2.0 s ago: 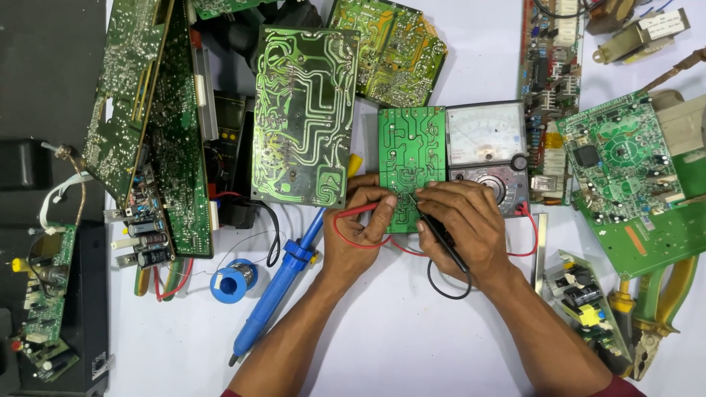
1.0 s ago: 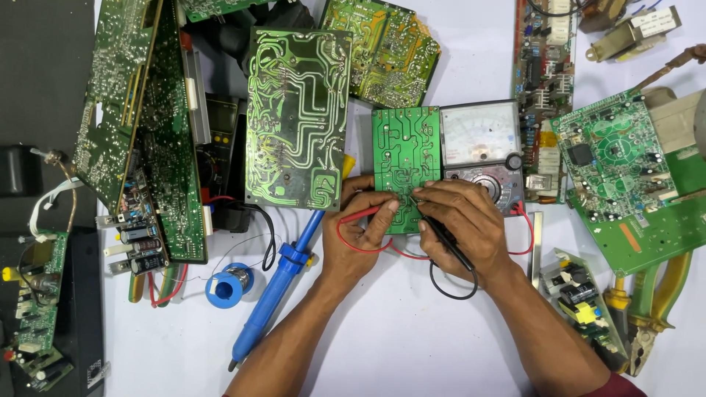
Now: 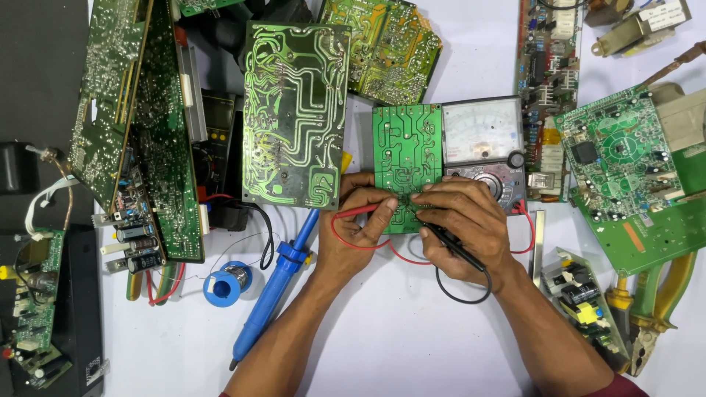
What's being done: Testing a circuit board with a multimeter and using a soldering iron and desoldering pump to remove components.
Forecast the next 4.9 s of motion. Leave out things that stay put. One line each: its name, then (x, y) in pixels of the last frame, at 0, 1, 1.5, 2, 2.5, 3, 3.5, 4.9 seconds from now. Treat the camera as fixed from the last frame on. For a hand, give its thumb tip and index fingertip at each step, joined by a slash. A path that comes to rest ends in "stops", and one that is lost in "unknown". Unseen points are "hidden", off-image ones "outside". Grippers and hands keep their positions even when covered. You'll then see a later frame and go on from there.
red multimeter probe: (363, 210) (363, 208) (355, 210) (359, 208) (359, 208) (355, 208) (358, 208) (371, 328)
black multimeter probe: (450, 239) (454, 235) (442, 236) (443, 235) (442, 235) (441, 234) (436, 232) (431, 250)
left hand: (394, 199)/(392, 197) (395, 204)/(394, 200) (385, 198)/(385, 200) (390, 198)/(388, 200) (389, 197)/(389, 197) (387, 196)/(386, 196) (389, 197)/(388, 193) (290, 335)/(278, 314)
right hand: (420, 223)/(416, 219) (422, 216)/(422, 214) (410, 222)/(410, 214) (412, 219)/(412, 211) (415, 216)/(413, 208) (414, 218)/(412, 208) (411, 215)/(410, 203) (643, 286)/(633, 264)

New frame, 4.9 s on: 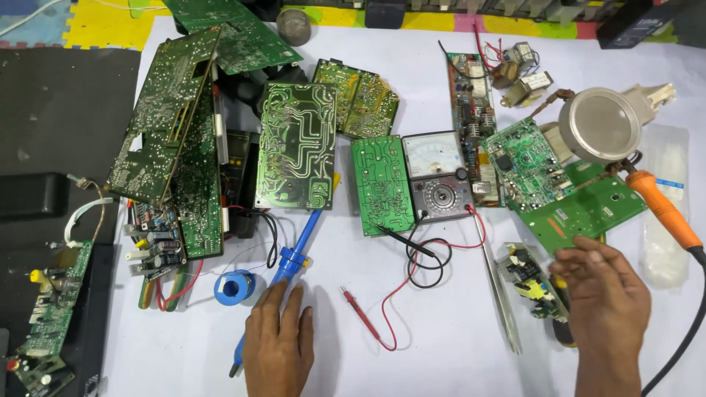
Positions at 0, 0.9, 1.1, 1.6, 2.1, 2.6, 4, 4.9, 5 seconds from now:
blue and yellow desoldering pump: (290, 262) (314, 301) (381, 318) (436, 324) (387, 252) (350, 141) (347, 159) (451, 300) (451, 297)
orange soldering iron: (646, 187) (698, 252) outside (506, 251) (583, 225) (480, 236) (487, 234) (515, 232) (518, 234)
left hand: (308, 308)/(299, 287) (345, 305)/(335, 301) (394, 330)/(396, 304) (432, 319)/(442, 303) (421, 265)/(417, 228) (373, 141)/(367, 104) (379, 162)/(371, 126) (458, 292)/(465, 289) (455, 290)/(464, 286)

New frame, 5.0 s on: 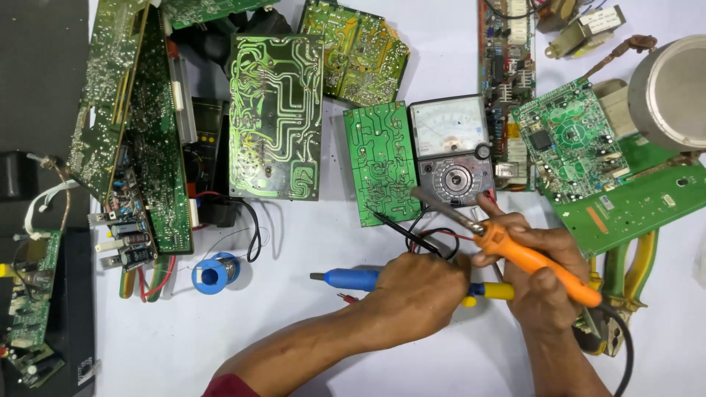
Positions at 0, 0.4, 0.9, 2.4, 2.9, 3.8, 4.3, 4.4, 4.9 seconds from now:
blue and yellow desoldering pump: (441, 287) (367, 212) (289, 139) (427, 273) (432, 282) (262, 131) (287, 139) stops
orange soldering iron: (499, 241) (500, 226) (457, 243) (610, 199) (466, 238) (443, 235) stops
left hand: (437, 291)/(449, 284) (404, 238)/(395, 199) (271, 154)/(285, 116) (412, 280)/(425, 264) (427, 285)/(441, 273) (231, 141)/(266, 99) (270, 154)/(290, 109) (281, 153)/(299, 111) (277, 152)/(293, 112)
right hand: (545, 273)/(524, 239) (507, 242)/(512, 217) (456, 252)/(455, 242) (683, 235)/(638, 194) (504, 272)/(476, 230) (444, 254)/(447, 235) stops

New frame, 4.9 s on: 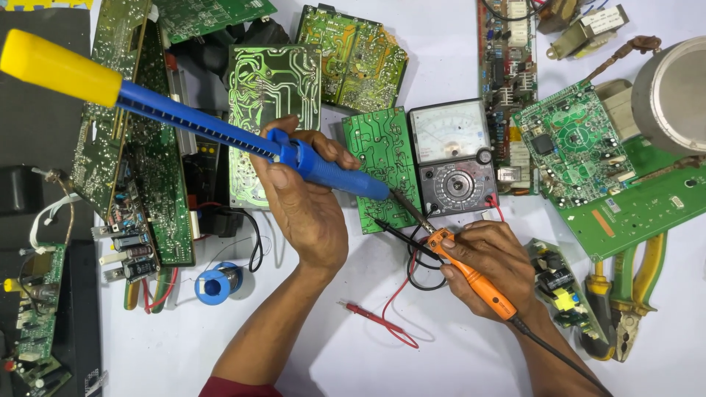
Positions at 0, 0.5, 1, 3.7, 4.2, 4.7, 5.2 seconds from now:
red multimeter probe: (368, 314) (368, 314) (368, 314) (368, 314) (368, 314) (392, 324) (307, 310)
black multimeter probe: (405, 237) (405, 237) (405, 237) (405, 237) (405, 237) (409, 243) (461, 205)
blue and yellow desoldering pump: (290, 154) (303, 164) (373, 211) (299, 228) stops
orange soldering iron: (445, 245) (447, 245) (595, 222) hidden outside outside outside
left hand: (275, 169)/(292, 126) (302, 181)/(311, 144) (411, 229)/(386, 185) (310, 240)/(294, 207) (344, 288)/(333, 257) (367, 323)/(380, 316) (321, 278)/(334, 267)
right hand: (445, 265)/(446, 244) (446, 267)/(447, 246) (625, 267)/(623, 225) unknown

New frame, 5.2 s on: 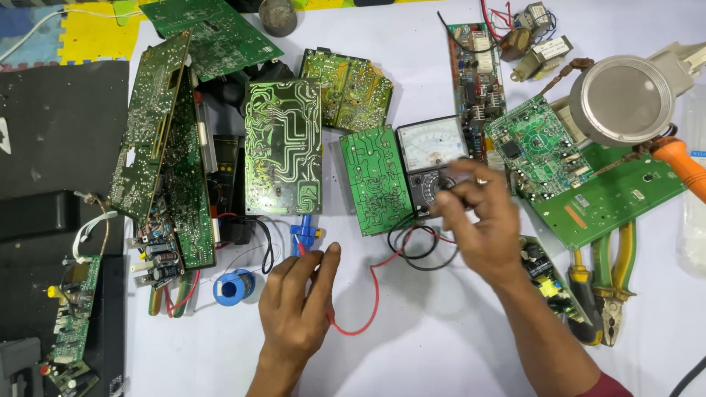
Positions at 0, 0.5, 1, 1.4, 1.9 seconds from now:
red multimeter probe: (309, 268) (355, 217) (375, 211) (354, 200) (365, 200)
black multimeter probe: (439, 198) (424, 185) (425, 186) (431, 196) (413, 198)
left hand: (322, 263)/(332, 251) (363, 200)/(366, 182) (389, 195)/(387, 178) (373, 181)/(372, 172) (377, 185)/(380, 178)
right hand: (443, 201)/(452, 178) (426, 177)/(415, 164) (427, 182)/(409, 180) (413, 192)/(416, 177) (399, 191)/(398, 171)

